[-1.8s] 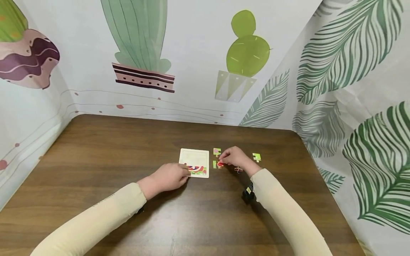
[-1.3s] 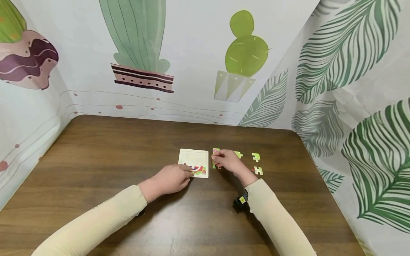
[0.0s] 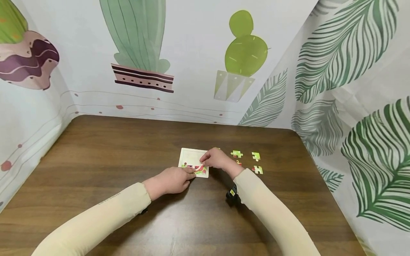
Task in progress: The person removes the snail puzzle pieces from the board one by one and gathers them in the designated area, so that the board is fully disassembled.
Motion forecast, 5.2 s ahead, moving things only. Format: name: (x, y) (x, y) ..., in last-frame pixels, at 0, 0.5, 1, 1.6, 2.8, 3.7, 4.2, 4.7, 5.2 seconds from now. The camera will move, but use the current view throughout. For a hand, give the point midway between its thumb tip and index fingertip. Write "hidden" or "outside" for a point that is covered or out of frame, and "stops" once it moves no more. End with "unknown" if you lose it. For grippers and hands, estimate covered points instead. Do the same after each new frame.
green and pink corner puzzle piece: (201, 170) (201, 170) (201, 170) (202, 170) (213, 167) (235, 174) (244, 178) (254, 181) (259, 183)
right hand: (203, 164) (202, 164) (203, 165) (202, 165) (214, 163) (237, 169) (246, 174) (256, 178) (261, 179)

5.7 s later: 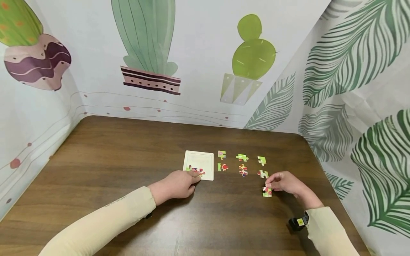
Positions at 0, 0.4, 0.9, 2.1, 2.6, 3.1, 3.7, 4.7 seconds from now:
left hand: (197, 183) (197, 183) (197, 182) (197, 181) (190, 177) stops
right hand: (268, 187) (267, 187) (267, 187) (255, 170) (221, 163) (204, 166) (203, 168) (202, 169)

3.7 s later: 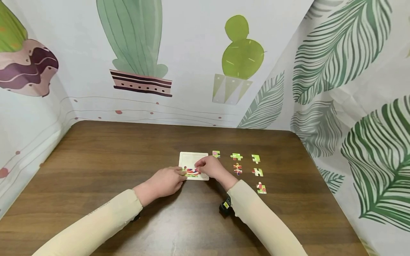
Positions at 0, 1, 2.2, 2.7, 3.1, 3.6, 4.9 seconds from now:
red striped edge puzzle piece: (193, 171) (194, 172) (195, 172) (210, 172) (222, 175) (234, 182) (240, 187)
right hand: (197, 169) (197, 169) (199, 170) (213, 169) (225, 172) (236, 178) (242, 184)

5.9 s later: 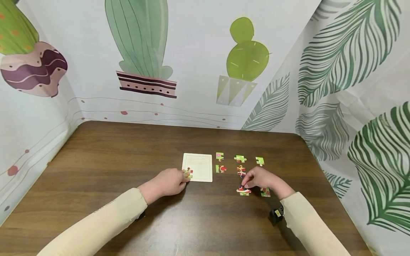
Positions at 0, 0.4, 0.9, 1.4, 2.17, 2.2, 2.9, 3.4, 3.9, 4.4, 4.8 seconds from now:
right hand: (246, 188) (241, 179) (225, 164) (206, 167) (193, 169) stops

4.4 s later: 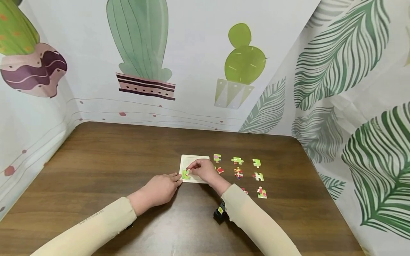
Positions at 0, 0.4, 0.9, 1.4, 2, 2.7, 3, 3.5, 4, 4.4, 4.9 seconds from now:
mostly green corner puzzle piece: (186, 174) (186, 174) (196, 171) (208, 174) (213, 180) (216, 188) stops
right hand: (190, 172) (190, 170) (200, 168) (211, 170) (216, 177) (219, 184) stops

